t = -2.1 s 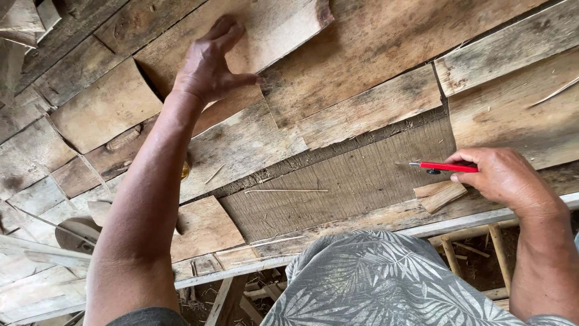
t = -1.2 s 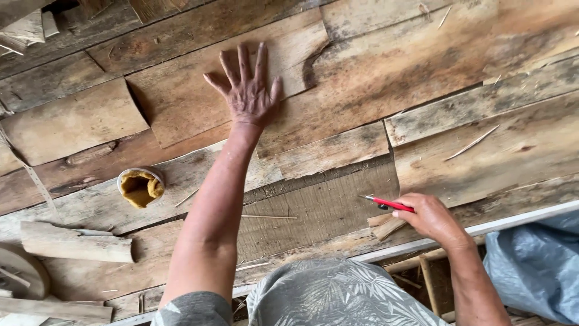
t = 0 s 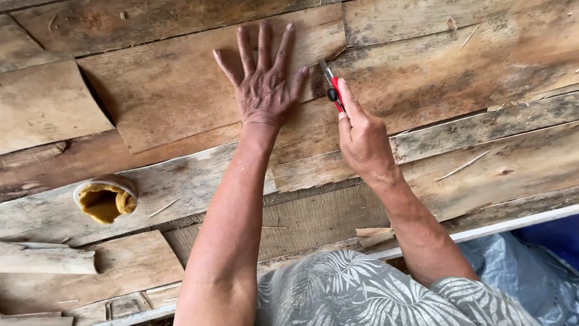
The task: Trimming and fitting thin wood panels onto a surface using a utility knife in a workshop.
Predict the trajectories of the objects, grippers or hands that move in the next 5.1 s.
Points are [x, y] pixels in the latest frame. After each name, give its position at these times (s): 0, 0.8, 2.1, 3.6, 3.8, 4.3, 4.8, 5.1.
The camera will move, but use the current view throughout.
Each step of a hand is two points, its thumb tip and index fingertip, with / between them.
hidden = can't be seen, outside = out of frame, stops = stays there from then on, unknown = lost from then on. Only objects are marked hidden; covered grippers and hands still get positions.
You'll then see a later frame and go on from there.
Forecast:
red utility knife: [335, 89] [324, 91] [325, 86] [333, 118] [337, 97] [323, 84] [325, 109] [338, 110]
right hand: [344, 115]/[342, 81] [335, 125]/[336, 90] [335, 113]/[334, 79] [341, 147]/[346, 118] [343, 124]/[346, 94] [331, 116]/[334, 82] [332, 132]/[334, 99] [346, 132]/[348, 104]

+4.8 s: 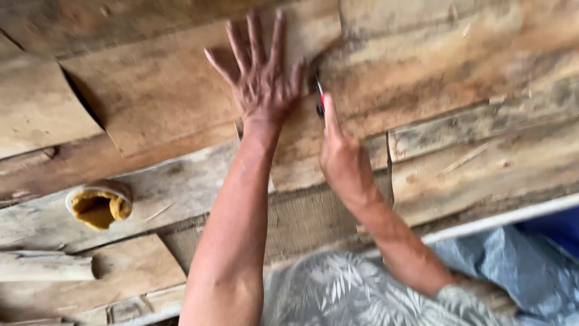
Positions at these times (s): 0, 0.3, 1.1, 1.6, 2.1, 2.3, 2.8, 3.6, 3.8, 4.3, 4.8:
red utility knife: [322, 100] [336, 101] [336, 41] [332, 43] [353, 33] [359, 35] [336, 72] [318, 78] [317, 80] [323, 93] [376, 58]
tan wood panel with dark notched corner: [201, 83] [196, 70] [193, 74] [194, 81] [190, 80] [191, 79] [195, 76] [192, 76] [196, 78] [193, 74] [208, 67]
right hand: [330, 123]/[331, 89] [344, 124]/[346, 94] [366, 36]/[337, 34] [375, 29]/[334, 35] [392, 28]/[353, 28] [393, 31]/[361, 27] [352, 95]/[346, 63] [327, 105]/[329, 72] [324, 106]/[325, 69] [329, 124]/[336, 93] [357, 82]/[361, 72]

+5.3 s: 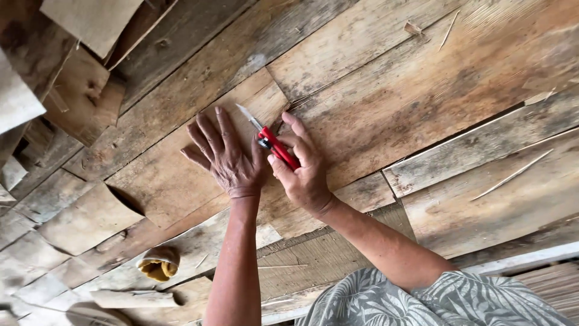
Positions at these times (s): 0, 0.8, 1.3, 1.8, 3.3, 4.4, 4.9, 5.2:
red utility knife: [270, 141] [270, 146] [270, 154] [282, 112] [285, 166] [296, 158] [262, 151] [267, 140]
tan wood panel with dark notched corner: [194, 158] [198, 154] [203, 149] [195, 158] [189, 174] stops
right hand: [273, 154]/[274, 140] [276, 157]/[275, 143] [276, 159]/[270, 142] [280, 131]/[284, 118] [303, 188]/[291, 166] [301, 166]/[301, 157] [276, 153]/[271, 147] [281, 149]/[276, 145]

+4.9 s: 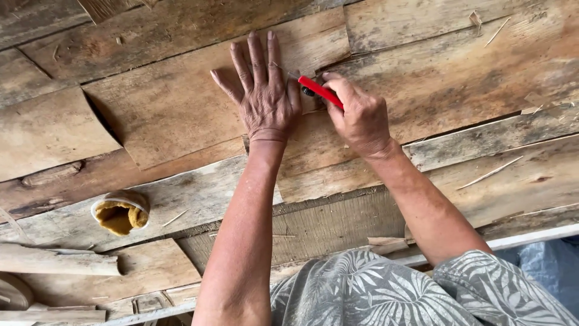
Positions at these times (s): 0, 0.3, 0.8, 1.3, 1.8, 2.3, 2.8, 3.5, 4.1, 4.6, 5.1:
red utility knife: [314, 88] [321, 78] [322, 67] [320, 61] [318, 63] [321, 63] [338, 120] [365, 52] [348, 63] [345, 78] [356, 61]
tan wood panel with dark notched corner: [213, 98] [211, 96] [209, 93] [207, 93] [208, 93] [208, 94] [216, 96] [237, 78] [268, 62] [279, 55] [251, 71]
left hand: [294, 77]/[271, 36] [300, 75]/[273, 36] [301, 75]/[273, 37] [313, 84]/[275, 38] [314, 84]/[275, 39] [313, 85]/[270, 39] [306, 83]/[277, 38] [316, 83]/[280, 37] [319, 85]/[276, 40] [320, 80]/[282, 37] [305, 78]/[289, 46]
right hand: [326, 94]/[328, 84] [330, 93]/[332, 84] [336, 83]/[326, 69] [333, 80]/[332, 77] [332, 79]/[334, 82] [333, 82]/[334, 83] [330, 137]/[335, 136] [359, 72]/[366, 61] [358, 71]/[361, 62] [357, 81]/[357, 77] [361, 66]/[361, 60]

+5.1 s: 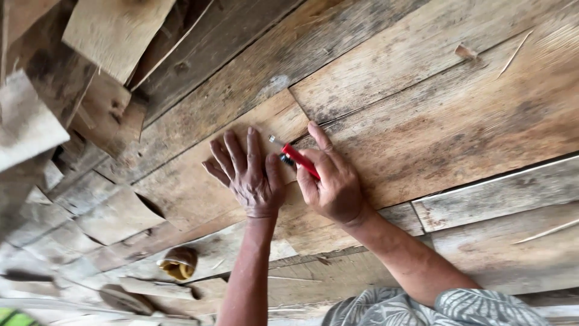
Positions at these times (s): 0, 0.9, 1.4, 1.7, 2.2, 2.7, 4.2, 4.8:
red utility knife: [293, 156] [297, 158] [286, 154] [286, 154] [303, 159] [294, 153] [307, 178] [282, 154]
tan wood panel with dark notched corner: [215, 169] [205, 189] [204, 188] [199, 194] [204, 191] [202, 190] stops
left hand: [275, 155]/[251, 131] [273, 157]/[264, 131] [278, 158]/[265, 131] [277, 161]/[259, 136] [275, 158]/[261, 129] [276, 159]/[268, 129] [275, 159]/[261, 134] [278, 155]/[262, 132]
right hand: [301, 159]/[299, 153] [330, 166]/[313, 140] [322, 161]/[302, 131] [320, 163]/[304, 128] [336, 166]/[319, 137] [323, 164]/[304, 134] [332, 188]/[330, 156] [315, 164]/[301, 129]

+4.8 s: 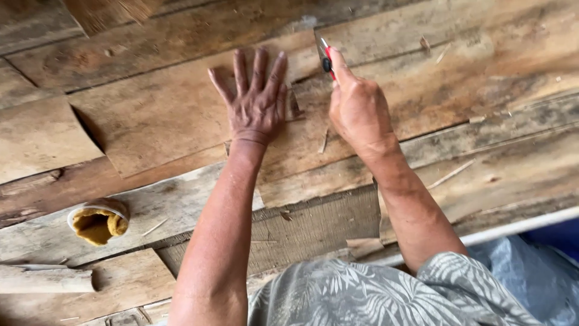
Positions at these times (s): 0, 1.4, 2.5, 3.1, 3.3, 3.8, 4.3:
red utility knife: [327, 60] [349, 100] [382, 91] [368, 91] stops
tan wood panel with dark notched corner: [192, 107] [203, 105] [218, 96] [197, 105] [192, 104] [184, 111] [181, 117]
left hand: [287, 89]/[284, 59] [275, 78]/[237, 46] [257, 82]/[251, 70] [271, 101]/[263, 92] [270, 105]/[259, 92] [271, 108]/[259, 95] [271, 107]/[266, 95]
right hand: [337, 86]/[337, 51] [351, 121]/[351, 92] [389, 99]/[389, 92] [295, 24]/[280, 22] [231, 27]/[218, 44] [205, 70]/[215, 70] [198, 70]/[207, 71]

